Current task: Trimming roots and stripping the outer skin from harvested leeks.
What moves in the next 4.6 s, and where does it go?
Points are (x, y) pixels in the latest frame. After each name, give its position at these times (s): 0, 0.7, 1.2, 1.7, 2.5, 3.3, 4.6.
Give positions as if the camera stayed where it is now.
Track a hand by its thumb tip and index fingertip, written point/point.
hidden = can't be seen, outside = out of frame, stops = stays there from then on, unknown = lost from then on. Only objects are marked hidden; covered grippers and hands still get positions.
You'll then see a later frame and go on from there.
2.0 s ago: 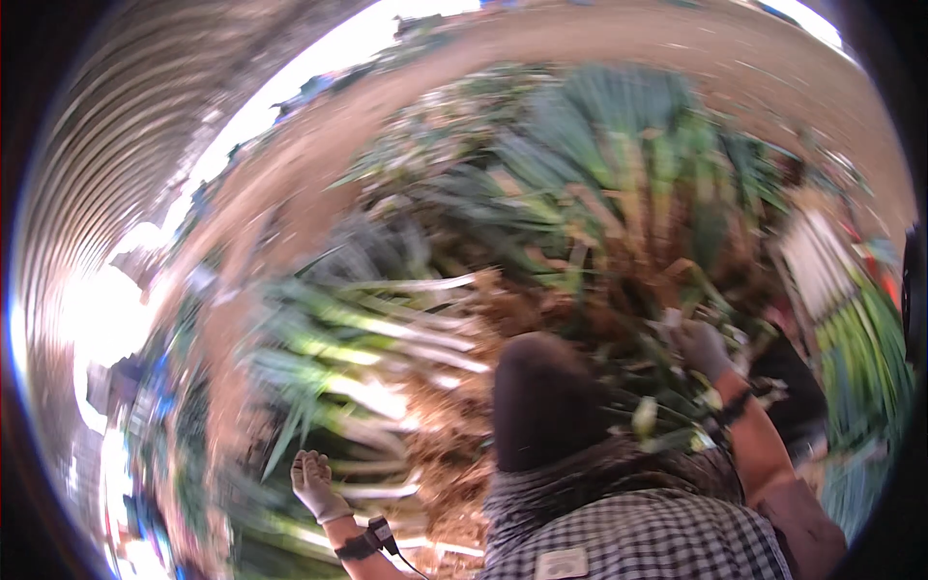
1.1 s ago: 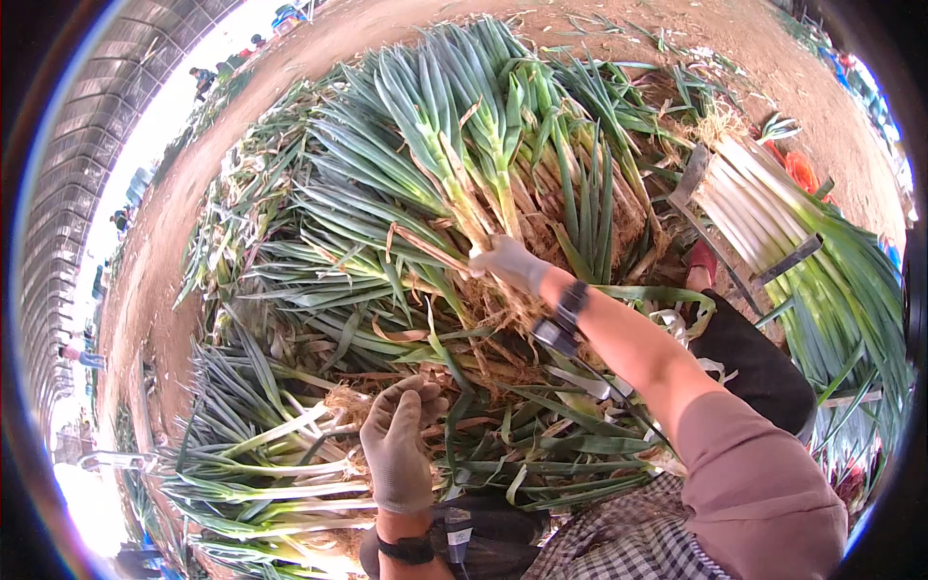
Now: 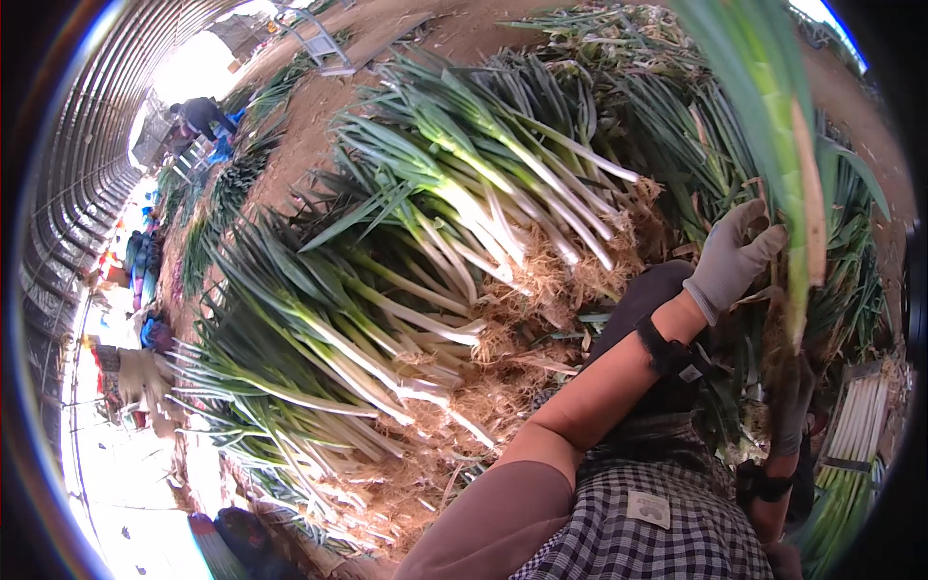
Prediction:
leek with green leaves: (792, 203) (778, 243) (800, 265) (822, 252) (846, 253) (838, 249) (827, 271)
left hand: (775, 224)/(768, 213) (784, 276)/(786, 258) (790, 295)/(787, 293) (783, 394)/(786, 390) (838, 307)/(829, 313) (754, 127)/(758, 141) (822, 263)/(818, 271)
right hand: (785, 366)/(782, 351) (778, 390)/(792, 378) (772, 392)/(790, 388) (796, 378)/(791, 366) (807, 392)/(810, 376) (807, 405)/(801, 389) (784, 395)/(775, 382)

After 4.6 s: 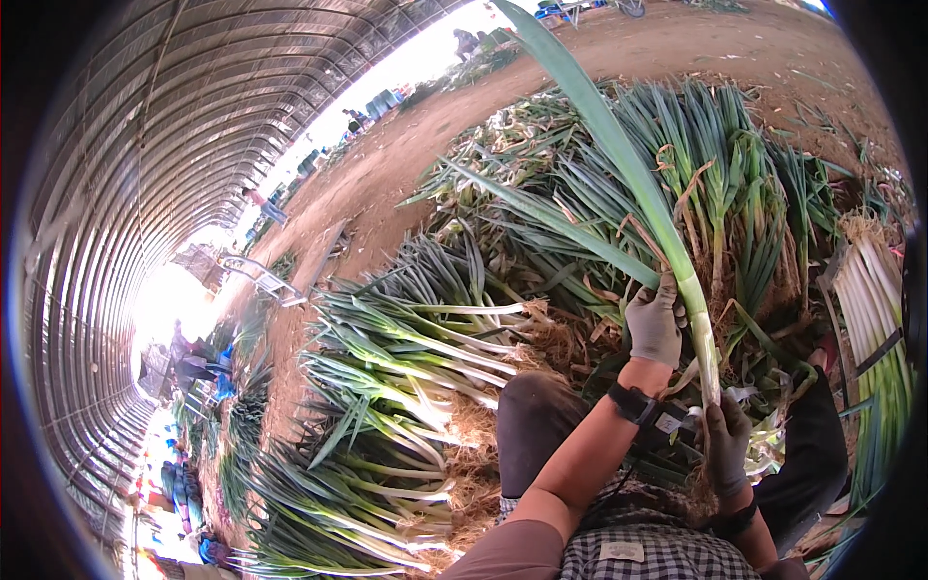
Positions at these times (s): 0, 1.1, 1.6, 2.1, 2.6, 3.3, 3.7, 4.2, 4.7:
leek with green leaves: (682, 268) (649, 268) (618, 278) (666, 240) (618, 280) (512, 355) (487, 355) (502, 433) (527, 435)
left hand: (667, 271)/(671, 279) (604, 344)/(617, 347) (619, 291)/(619, 297) (684, 407)/(684, 408) (609, 263)/(653, 248) (452, 307)/(464, 318) (442, 343)/(462, 336) (523, 424)/(518, 411) (527, 434)/(516, 417)
right hand: (711, 407)/(701, 398) (724, 401)/(739, 370) (702, 426)/(714, 405) (730, 404)/(724, 395) (714, 413)/(697, 423) (713, 481)/(704, 467) (738, 460)/(744, 435) (560, 380)/(564, 349) (577, 433)/(583, 417)

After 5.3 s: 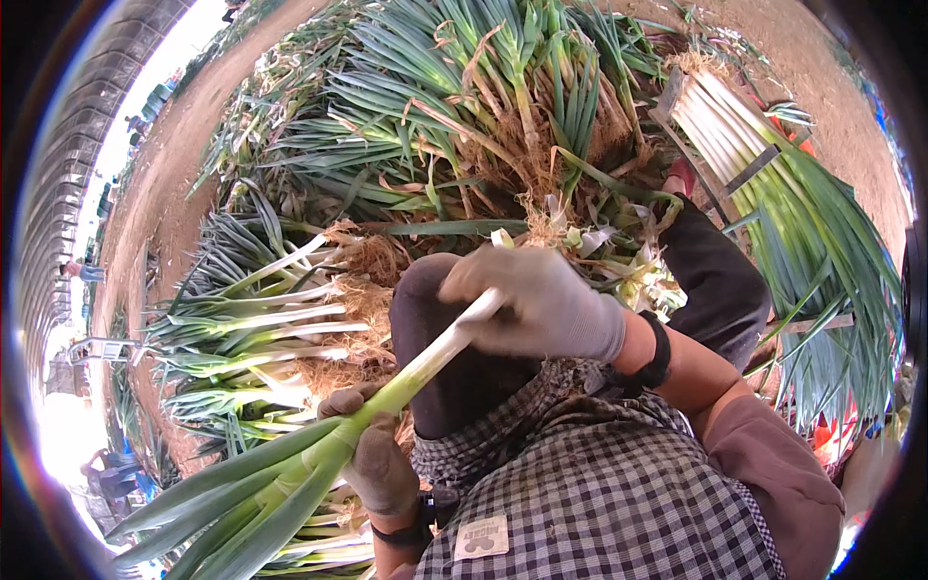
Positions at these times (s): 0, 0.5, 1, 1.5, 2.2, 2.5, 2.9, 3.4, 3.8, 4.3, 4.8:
leek with green leaves: (374, 409) (372, 415) (399, 420) (385, 439) (364, 441) (353, 431) (392, 444) (405, 466) (473, 489) (307, 387) (227, 325)
left hand: (385, 422)/(352, 397) (385, 428)/(354, 399) (383, 459)/(351, 436) (387, 482)/(335, 469) (344, 468)/(312, 444) (332, 467)/(314, 462) (406, 516)/(384, 517) (421, 557)/(413, 544) outside/(453, 568) (242, 399)/(306, 400) (188, 305)/(202, 307)
right hand: (466, 311)/(458, 295) (462, 331)/(457, 327) (650, 189)/(649, 187) (535, 313)/(524, 283) (490, 309)/(500, 298) (609, 163)/(620, 165) (462, 350)/(448, 329) (452, 329)/(457, 311) (592, 174)/(604, 169) (507, 370)/(508, 349) (591, 288)/(595, 277)

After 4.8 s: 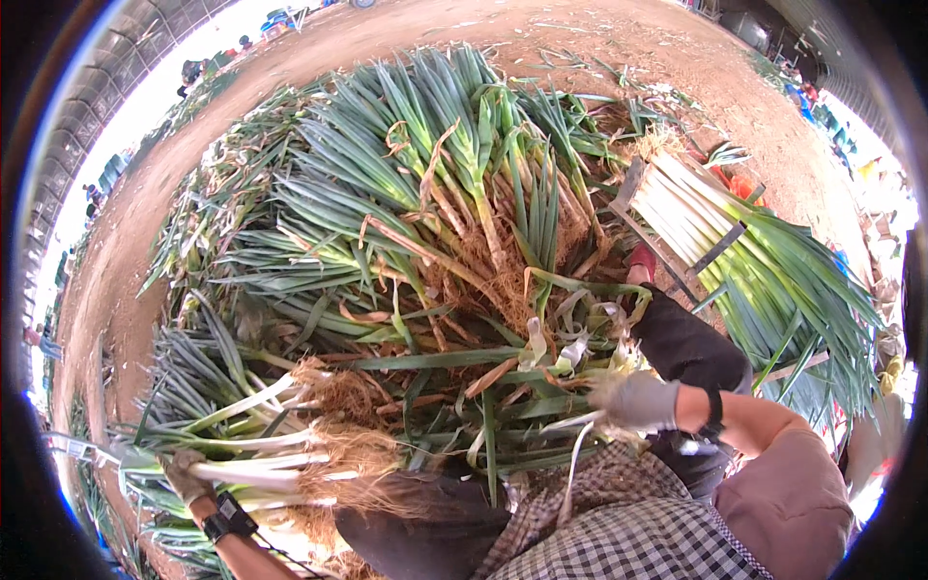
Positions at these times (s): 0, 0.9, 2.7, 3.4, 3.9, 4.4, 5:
thick leek with green leaves: (477, 196) (462, 248) (460, 286) (535, 198) (431, 259) (401, 297) (428, 421)
left hand: (157, 447)/(173, 452) (427, 288)/(442, 297) (412, 310)/(426, 280) (560, 373)/(565, 381) (486, 294)/(461, 257) (541, 375)/(543, 367) (461, 431)/(448, 378)
right hand: (589, 417)/(590, 403) (525, 404)/(516, 365) (600, 423)/(572, 402) (599, 378)/(593, 351) (563, 409)/(537, 397) (595, 403)/(575, 376) (587, 414)/(572, 396)

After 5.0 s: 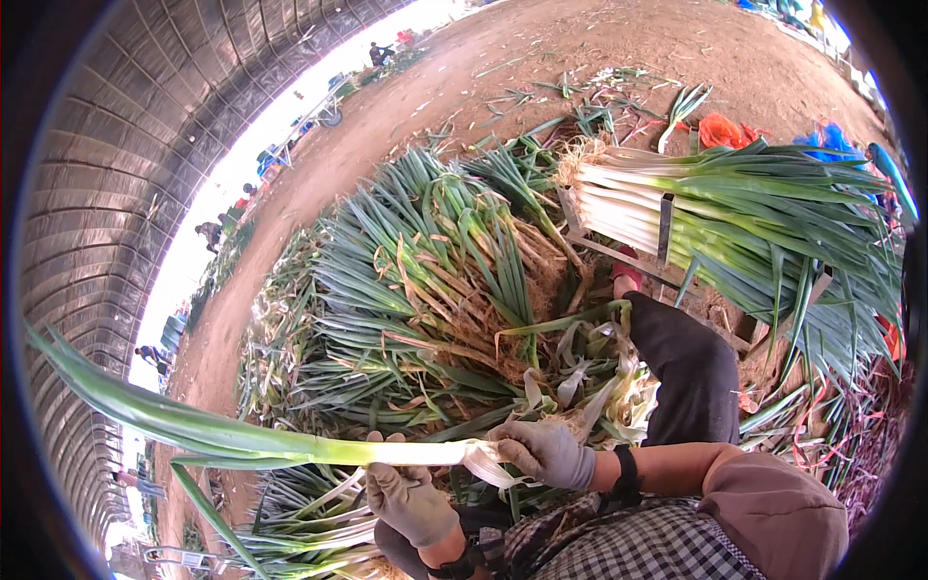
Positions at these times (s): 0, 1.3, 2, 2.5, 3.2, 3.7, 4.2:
thick leek with green leaves: (326, 451) (343, 449) (326, 485) (324, 487) (327, 497) (331, 499) (341, 526)
left hand: (368, 461)/(377, 437) (335, 458)/(359, 432) (303, 475)/(314, 475) (303, 477)/(316, 482) (293, 487)/(306, 491) (294, 486)/(307, 489) (323, 525)/(323, 516)
right hand: (503, 446)/(497, 434) (507, 441)/(503, 441) (550, 455)/(542, 455) (420, 505)/(388, 478) (558, 437)/(530, 426) (498, 477)/(482, 505) (531, 444)/(518, 426)

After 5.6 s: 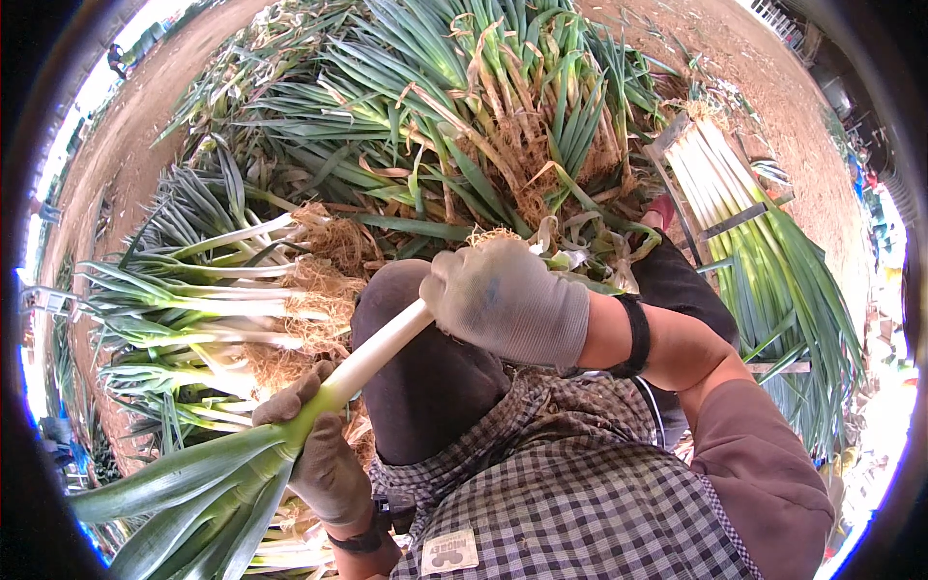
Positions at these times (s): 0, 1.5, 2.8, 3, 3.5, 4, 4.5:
thick leek with green leaves: (319, 403) (170, 306) hidden hidden hidden hidden hidden
leek with broad green leaves: hidden hidden (433, 128) (472, 121) (560, 83) (323, 209) (309, 232)
slender unpeeled leek: hidden hidden (492, 179) (492, 179) (486, 201) (482, 218) (547, 197)
left hand: (324, 410)/(291, 393) (130, 311)/(140, 291) (482, 135)/(483, 148) (514, 179)/(509, 178) (526, 161)/(531, 177) (94, 110)/(209, 102) (192, 211)/(287, 189)
right hand: (452, 299)/(457, 290) (562, 239)/(570, 236) (547, 300)/(554, 264) (572, 288)/(545, 306) (593, 293)/(572, 312) (557, 296)/(556, 292) (517, 291)/(535, 229)

